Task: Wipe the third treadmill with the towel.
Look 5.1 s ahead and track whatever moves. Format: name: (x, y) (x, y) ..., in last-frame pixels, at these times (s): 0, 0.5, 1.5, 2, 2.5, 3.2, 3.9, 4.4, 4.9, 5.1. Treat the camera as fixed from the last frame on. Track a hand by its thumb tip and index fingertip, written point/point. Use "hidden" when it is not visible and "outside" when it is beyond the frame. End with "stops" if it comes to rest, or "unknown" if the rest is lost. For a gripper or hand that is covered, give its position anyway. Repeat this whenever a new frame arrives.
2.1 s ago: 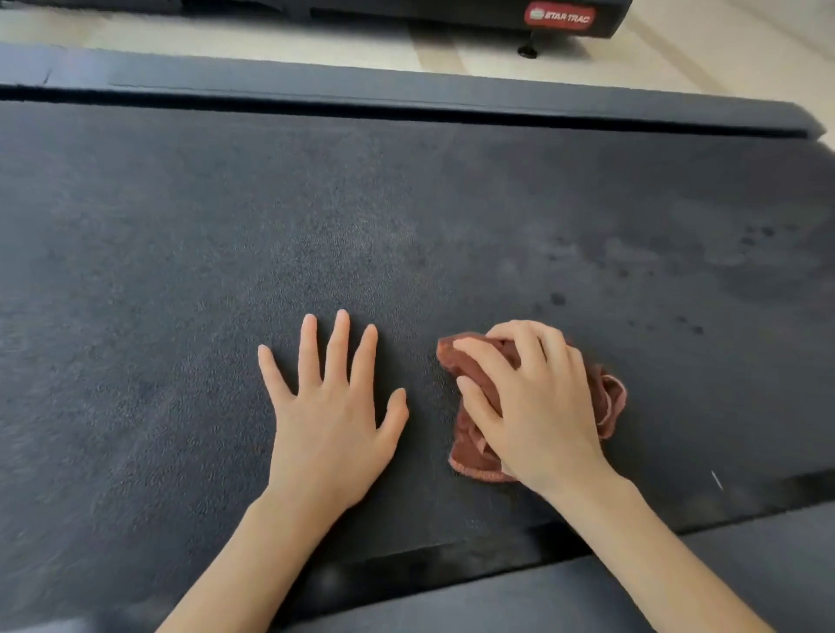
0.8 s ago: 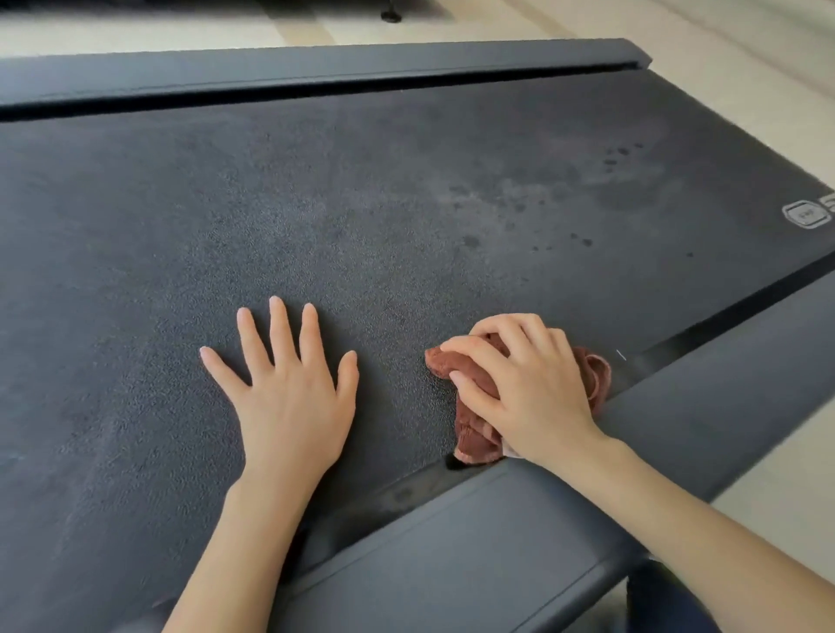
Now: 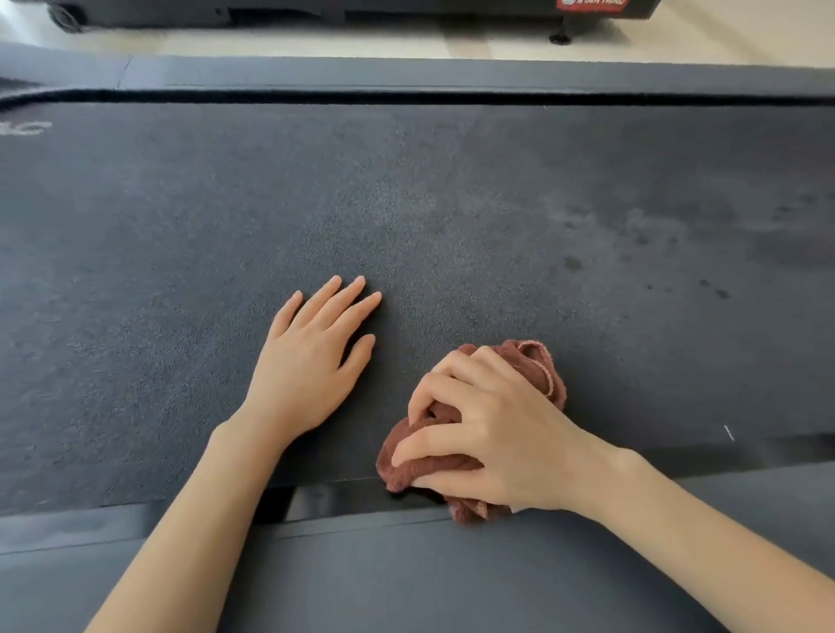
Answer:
reddish-brown towel: (472, 428) (658, 408) (638, 287) (698, 271) (731, 339) outside outside (811, 406) (762, 245) (745, 216)
left hand: (370, 335)/(379, 290) (460, 338)/(445, 284) (536, 320)/(502, 289) (629, 309)/(591, 262) (635, 311)/(597, 256) (682, 319)/(674, 277) (738, 324)/(714, 284) (701, 293)/(687, 256) (696, 287)/(671, 237) (689, 281)/(654, 236)
right hand: (404, 470)/(402, 456) (600, 404)/(584, 388) (585, 259)/(582, 248) (656, 232)/(653, 223) (679, 309)/(674, 300) (813, 321)/outside outside (752, 367)/(752, 346) (717, 213)/(718, 200) (702, 185)/(709, 177)

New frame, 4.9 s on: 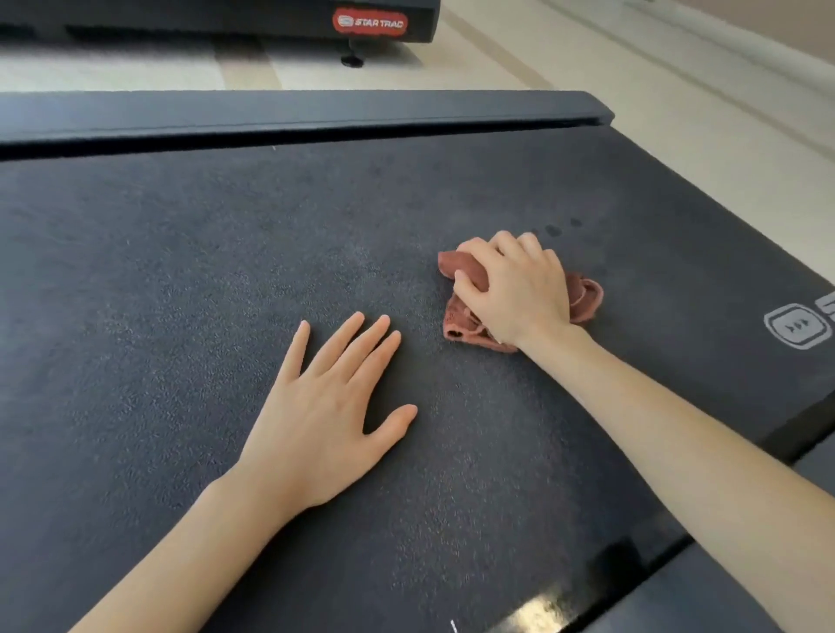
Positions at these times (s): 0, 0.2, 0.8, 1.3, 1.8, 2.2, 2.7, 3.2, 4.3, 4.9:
reddish-brown towel: (511, 298) (499, 260) (514, 387) (485, 363) (541, 301) (593, 383) (630, 361) (623, 271) (599, 381) (511, 205)
left hand: (412, 400)/(397, 319) (408, 388)/(382, 318) (376, 369)/(333, 314) (378, 368)/(335, 306) (436, 317)/(416, 265) (433, 323)/(415, 269) (444, 319)/(426, 267) (450, 309)/(435, 263) (447, 310)/(431, 261) (455, 306)/(435, 258)
right hand: (460, 269)/(464, 249) (448, 233)/(460, 220) (446, 368)/(440, 343) (431, 349)/(423, 321) (497, 268)/(499, 252) (536, 359)/(524, 330) (575, 324)/(565, 302) (578, 238)/(584, 228) (544, 353)/(545, 324) (470, 191)/(471, 181)

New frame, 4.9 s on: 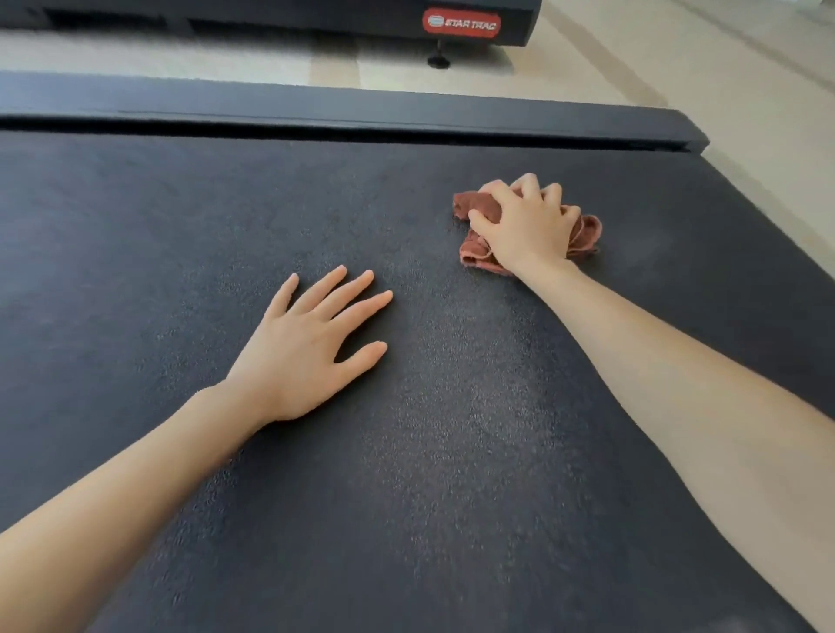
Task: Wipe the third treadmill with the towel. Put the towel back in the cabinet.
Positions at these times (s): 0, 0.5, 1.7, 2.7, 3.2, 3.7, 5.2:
reddish-brown towel: (522, 232) (551, 417) (586, 360) (647, 268) (564, 313) (681, 624) hidden
left hand: (381, 339)/(390, 281) (384, 339)/(379, 270) (476, 293)/(453, 237) (484, 299)/(464, 246) (477, 309)/(457, 247) (556, 446)/(552, 374) outside
right hand: (474, 211)/(482, 200) (484, 409)/(490, 382) (532, 327)/(536, 313) (607, 234)/(618, 228) (518, 286)/(534, 271) (623, 566)/(639, 523) unknown

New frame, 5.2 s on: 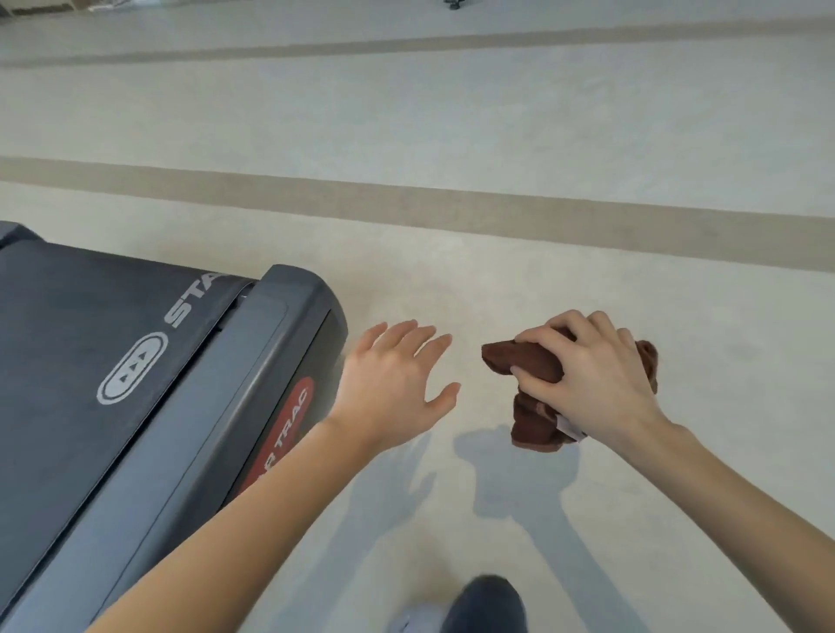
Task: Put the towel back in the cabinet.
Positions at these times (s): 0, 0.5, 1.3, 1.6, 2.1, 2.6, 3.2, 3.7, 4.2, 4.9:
reddish-brown towel: (564, 385) (762, 249) hidden hidden hidden hidden outside outside outside outside
left hand: (451, 388)/(441, 344) (557, 265)/(544, 236) unknown
right hand: (519, 371)/(520, 347) (684, 222)/(690, 206) unknown

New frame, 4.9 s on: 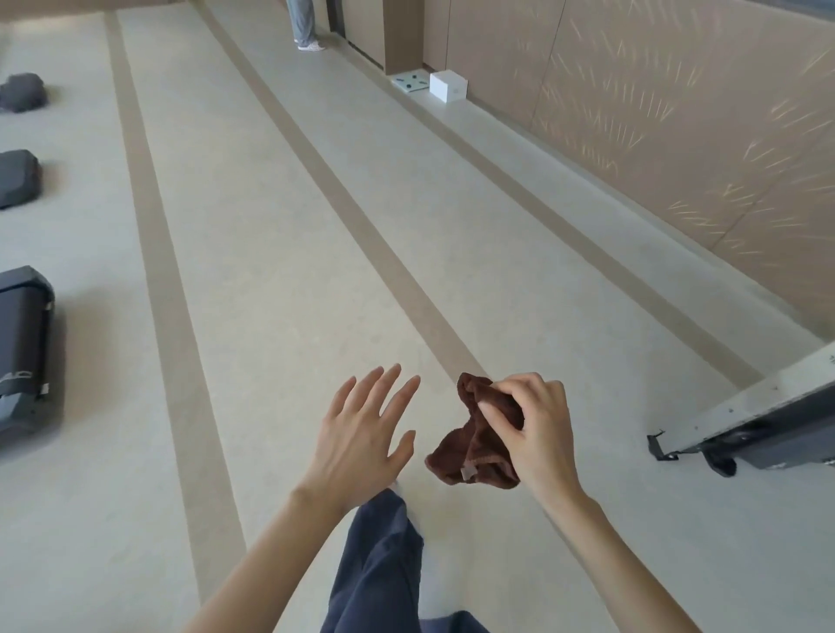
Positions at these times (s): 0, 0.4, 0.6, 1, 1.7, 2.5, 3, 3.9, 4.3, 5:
reddish-brown towel: (478, 436) (433, 243) (414, 199) (413, 141) (407, 81) (385, 43) (385, 15) outside outside outside
left hand: (410, 431)/(410, 383) (421, 241)/(417, 217) (415, 209)/(412, 181) (408, 144)/(416, 133) (402, 81)/(399, 82) (357, 59)/(357, 49) (362, 23)/(361, 16) (331, 3)/outside outside outside
right hand: (484, 399)/(489, 395) (442, 217)/(446, 215) (421, 179)/(424, 177) (410, 157)/(416, 111) (402, 89)/(402, 61) (380, 49)/(386, 31) (380, 18)/(383, 7) outside outside outside

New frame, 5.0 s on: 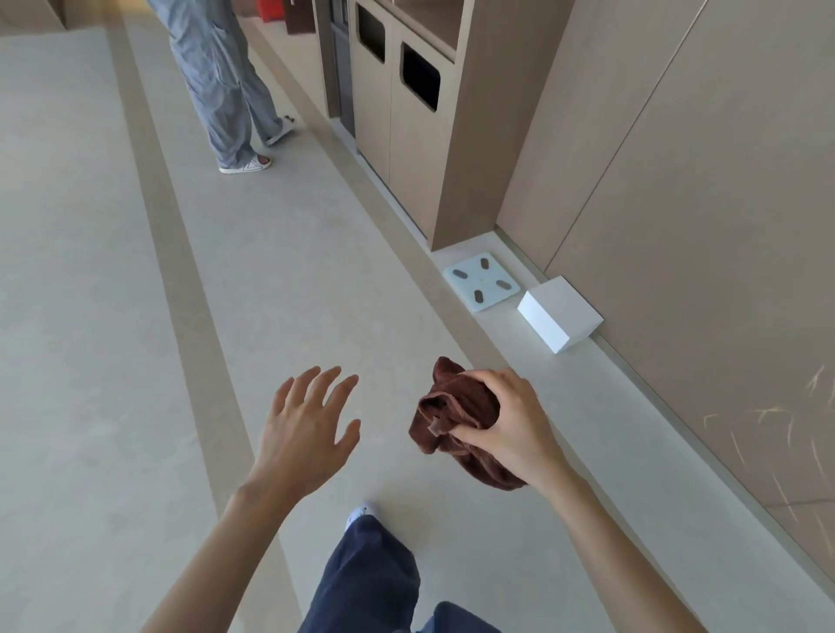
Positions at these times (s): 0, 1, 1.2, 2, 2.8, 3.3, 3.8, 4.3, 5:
reddish-brown towel: (465, 422) (419, 131) (402, 127) (359, 71) (412, 28) (436, 12) (443, 19) (439, 28) (441, 28)
left hand: (355, 422)/(348, 381) (373, 148)/(370, 130) (361, 135)/(358, 120) (323, 75)/(328, 64) (394, 22)/(403, 14) (411, 3)/outside (436, 14)/(451, 11) (441, 11)/(452, 13) (436, 21)/(451, 22)
right hand: (445, 430)/(455, 380) (408, 136)/(413, 112) (390, 130)/(396, 112) (352, 72)/(362, 58) (407, 29)/(418, 19) (432, 15)/outside (452, 17)/(459, 18) (452, 26)/(464, 26) (449, 31)/(462, 24)

